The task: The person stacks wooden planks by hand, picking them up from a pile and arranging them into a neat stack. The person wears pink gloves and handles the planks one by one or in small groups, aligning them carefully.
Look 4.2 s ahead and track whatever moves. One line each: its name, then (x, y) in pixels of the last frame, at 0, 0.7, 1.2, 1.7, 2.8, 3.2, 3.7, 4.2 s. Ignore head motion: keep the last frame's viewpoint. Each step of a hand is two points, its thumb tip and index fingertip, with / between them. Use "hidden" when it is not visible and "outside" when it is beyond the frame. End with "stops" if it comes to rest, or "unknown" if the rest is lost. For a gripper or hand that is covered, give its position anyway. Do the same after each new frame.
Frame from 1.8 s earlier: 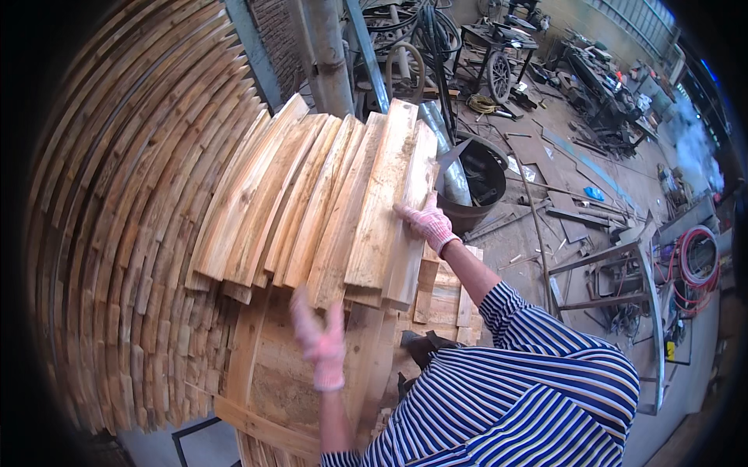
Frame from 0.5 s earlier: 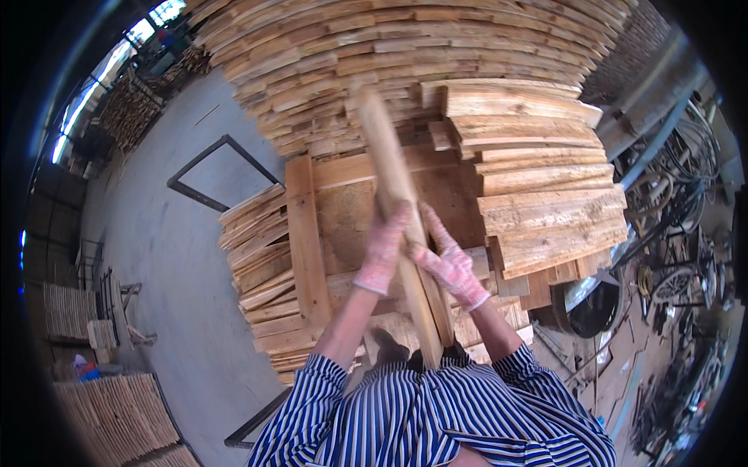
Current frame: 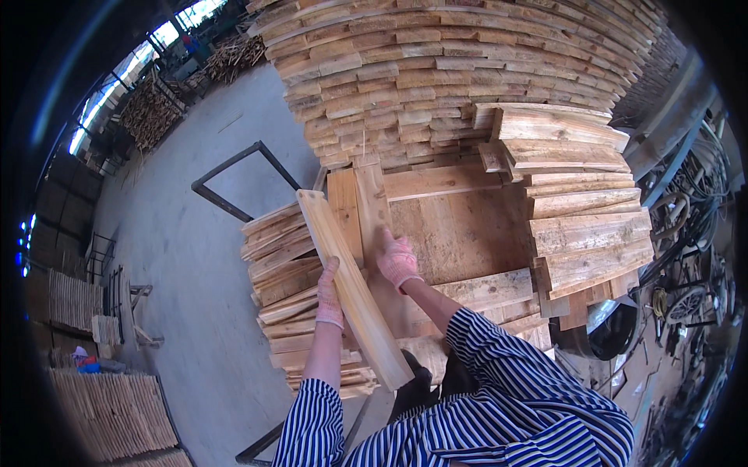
orange-tan knotted plank: (345, 222) (340, 265) (344, 257) (354, 252) stops
pale brown wooden plank: (381, 239) (370, 260) stops
pale yellow wooden plank: (351, 286) (414, 255) (404, 255) (402, 214) stops
tan wooden plank: hidden hidden hidden hidden (617, 180) (585, 236) (442, 214) (435, 236)
orange wooden plank: hidden hidden hidden hidden (618, 174) (575, 228) (421, 220) hidden
long light wooden plank: hidden hidden hidden hidden (678, 177) (634, 214) (480, 228) (406, 275)
left hand: (335, 258)/(347, 258) (330, 235)/(330, 240) (336, 234)/(335, 237) (424, 160)/(407, 155) (604, 185)/(595, 181) (516, 295)/(513, 228) (416, 230)/(409, 211) (358, 255)/(376, 252)
right hand: (371, 251)/(387, 229) (402, 247)/(414, 223) (396, 241)/(411, 217) (495, 206)/(513, 187) (605, 176)/(588, 170) (559, 230)/(541, 222) (434, 280)/(469, 223) (422, 256)/(446, 231)

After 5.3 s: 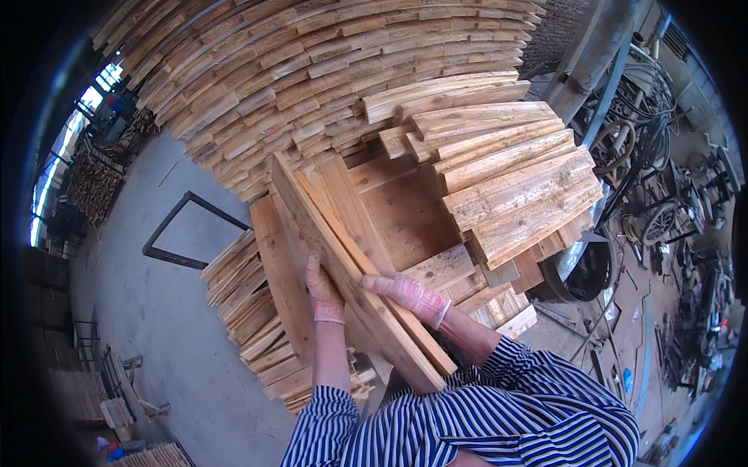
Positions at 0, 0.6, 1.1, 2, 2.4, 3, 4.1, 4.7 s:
orange wooden plank: (372, 274) (392, 228) (396, 236) stops
long light wooden plank: (345, 280) (353, 272) (383, 236) (383, 236) (329, 284) (332, 280) (321, 285) (317, 248)
brown wooden plank: hidden hidden (515, 168) (449, 179) (424, 244) (426, 214) (430, 231) (430, 231)
left hand: (315, 256)/(331, 244) (325, 255)/(332, 251) (360, 146)/(326, 135) (446, 333)/(444, 298) (361, 289)/(317, 270) (329, 279)/(285, 277) (329, 269)/(293, 255) (327, 259)/(337, 223)
right hand: (367, 279)/(367, 274) (388, 243)/(399, 221) (484, 185)/(498, 167) (457, 183)/(432, 173) (418, 269)/(434, 237) (412, 228)/(427, 207) (371, 316)/(370, 288) (420, 310)/(410, 287)

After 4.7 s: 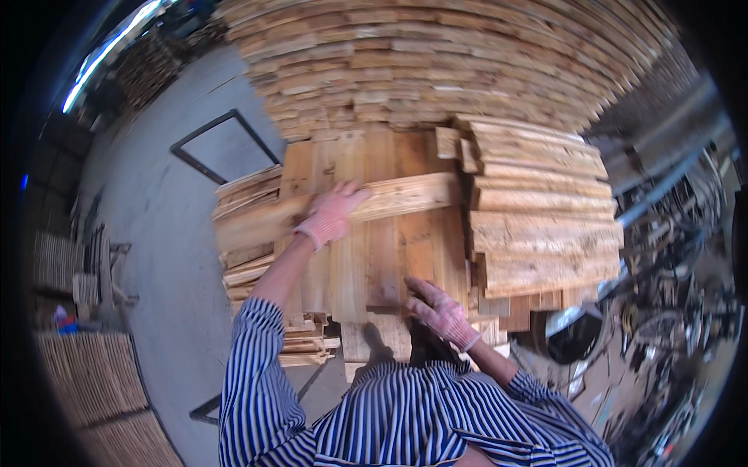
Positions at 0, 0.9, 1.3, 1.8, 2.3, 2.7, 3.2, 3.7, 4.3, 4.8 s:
long light wooden plank: (339, 208) (413, 156) (570, 273) (493, 370) (503, 330) hidden hidden hidden hidden hidden
narrow tan wooden plank: hidden (564, 220) (559, 217) (544, 214) (374, 172) (333, 220) (336, 211) (358, 158) (350, 155) (369, 149)
speckled wooden plank: hidden (562, 270) (562, 270) (562, 270) (556, 273) (556, 264) (580, 259) (564, 260) (423, 241) (300, 274)
smooth tan wooden plank: hidden hidden hidden hidden hidden (557, 277) (588, 268) (572, 265) (447, 232) (287, 283)
left hand: (344, 221)/(367, 192) (395, 209)/(408, 159) (518, 245)/(530, 202) (508, 222)/(508, 198) (341, 262)/(318, 225) (346, 259)/(311, 232) (343, 229)/(326, 196) (354, 172)/(365, 141) (366, 166)/(366, 147) (273, 275)/(299, 249)
right hand: (410, 304)/(409, 279) (411, 281)/(441, 229) (549, 290)/(566, 281) (528, 367)/(510, 354) (565, 268)/(575, 290) (575, 260)/(570, 255) (562, 309)/(569, 266) (549, 313)/(565, 282) (452, 289)/(447, 259) (305, 307)/(297, 250)

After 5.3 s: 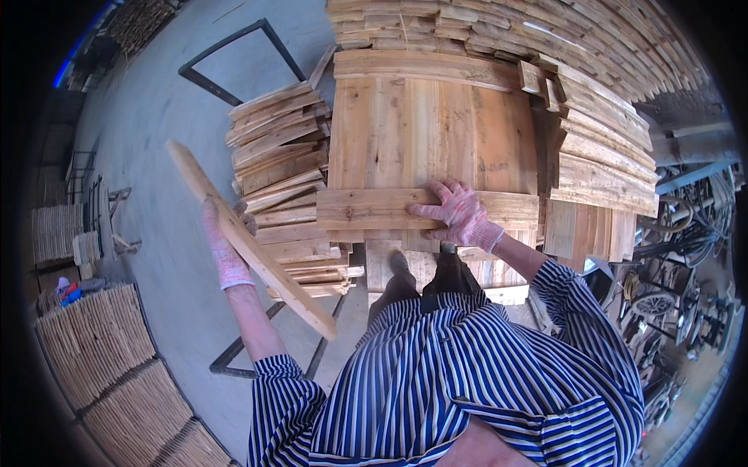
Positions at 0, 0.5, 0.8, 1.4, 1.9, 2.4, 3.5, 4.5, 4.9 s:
speckled wooden plank: (423, 210) (449, 204) (497, 217) stops
smooth tan wooden plank: (245, 239) (331, 161) (359, 142) (361, 117) (361, 117) (361, 117) (361, 117) (346, 137) (337, 135)
golden wooden plank: hidden hidden (614, 148) (632, 169) (626, 203) (588, 43) (447, 145) (391, 144) (379, 137)
wide tan wooden plank: hidden hidden (618, 166) (626, 182) (616, 213) (576, 51) (462, 147) (430, 150) (420, 146)
small bunch of wooden planks: hidden hidden (621, 188) (627, 205) (621, 231) (624, 78) (609, 191) stops
left hand: (209, 203)/(230, 200) (348, 111)/(317, 108) (408, 100)/(365, 77) (580, 174)/(566, 168) (596, 245)/(586, 193) (564, 142)/(536, 56) (437, 123)/(403, 99) (355, 133)/(326, 121) (342, 128)/(325, 117)
right hand: (427, 234)/(410, 206) (422, 231)/(417, 192) (562, 187)/(595, 195) (626, 212)/(607, 208) (609, 237)/(606, 226) (562, 138)/(559, 101) (599, 175)/(625, 170) (416, 154)/(430, 132) (404, 152)/(416, 129)

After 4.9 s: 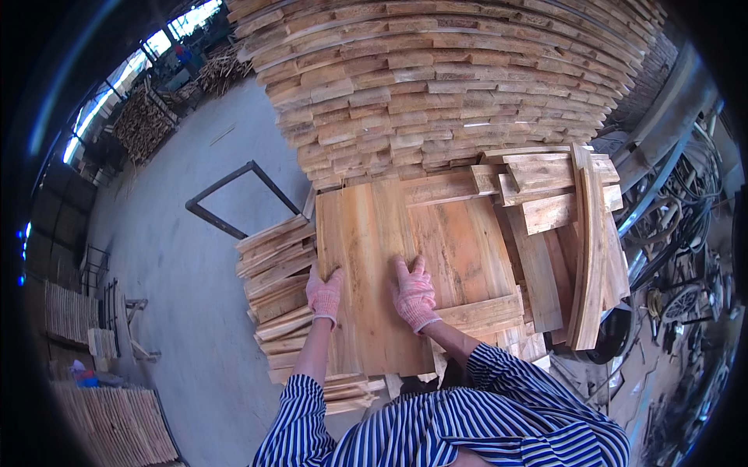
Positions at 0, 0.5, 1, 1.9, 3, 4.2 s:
smooth tan wooden plank: (333, 274) (334, 271) (337, 254) stops
small bunch of wooden planks: (587, 245) (587, 245) (590, 247) (554, 244) (469, 256) (444, 284)
pale rough wooden plank: (600, 245) (600, 245) (602, 249) (597, 264) stops
pale knotted wooden plank: hidden hidden hidden (563, 169) (563, 169) (542, 186)
reddish-orange wooden plank: hidden hidden hidden (564, 189) (564, 189) (540, 214)
left hand: (337, 266)/(322, 256) (345, 241)/(314, 218) (539, 238)/(544, 199) (538, 314)/(526, 269) (378, 258)/(366, 245) (517, 200)/(497, 192)
right hand: (392, 280)/(399, 257) (443, 252)/(464, 219) (584, 249)/(607, 238) (567, 248)/(564, 231) (453, 272)/(476, 239) (577, 202)/(562, 206)

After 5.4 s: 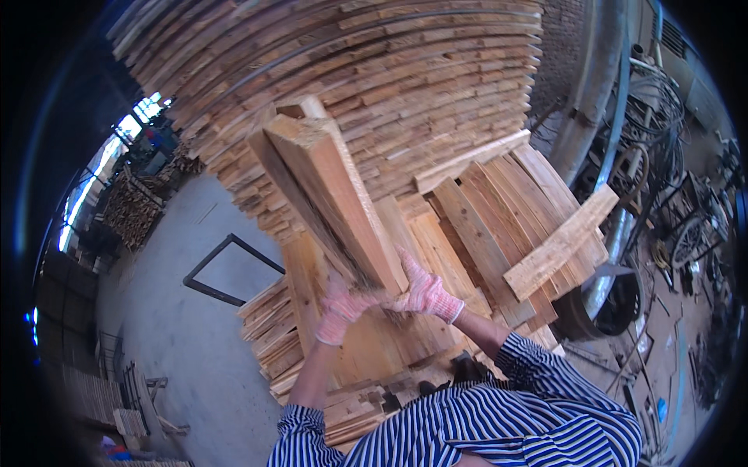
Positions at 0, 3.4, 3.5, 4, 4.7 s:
pale knotted wooden plank: (345, 204) hidden hidden hidden (333, 321)
reddish-orange wooden plank: (321, 210) hidden hidden hidden (348, 366)
light plank with dark knots: (473, 161) (513, 243) (472, 244) (351, 236) (349, 236)
right hand: (382, 303)/(393, 239) (535, 242)/(512, 244) (498, 277)/(492, 261) (389, 241)/(370, 226) (357, 347)/(333, 310)

